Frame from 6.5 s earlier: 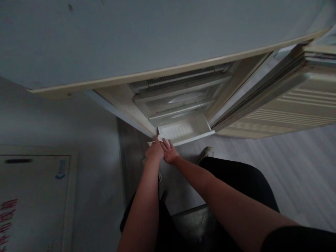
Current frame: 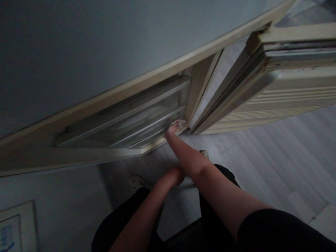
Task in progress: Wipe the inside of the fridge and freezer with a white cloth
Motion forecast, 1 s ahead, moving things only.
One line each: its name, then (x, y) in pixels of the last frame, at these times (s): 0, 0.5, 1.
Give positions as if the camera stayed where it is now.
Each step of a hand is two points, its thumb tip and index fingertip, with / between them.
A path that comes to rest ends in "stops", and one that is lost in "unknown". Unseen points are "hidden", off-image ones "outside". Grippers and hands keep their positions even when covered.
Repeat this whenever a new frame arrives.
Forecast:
white cloth: hidden (152, 138) (223, 189)
left hand: (186, 175)/(188, 174) (167, 174)/(165, 170) (219, 189)/(206, 174)

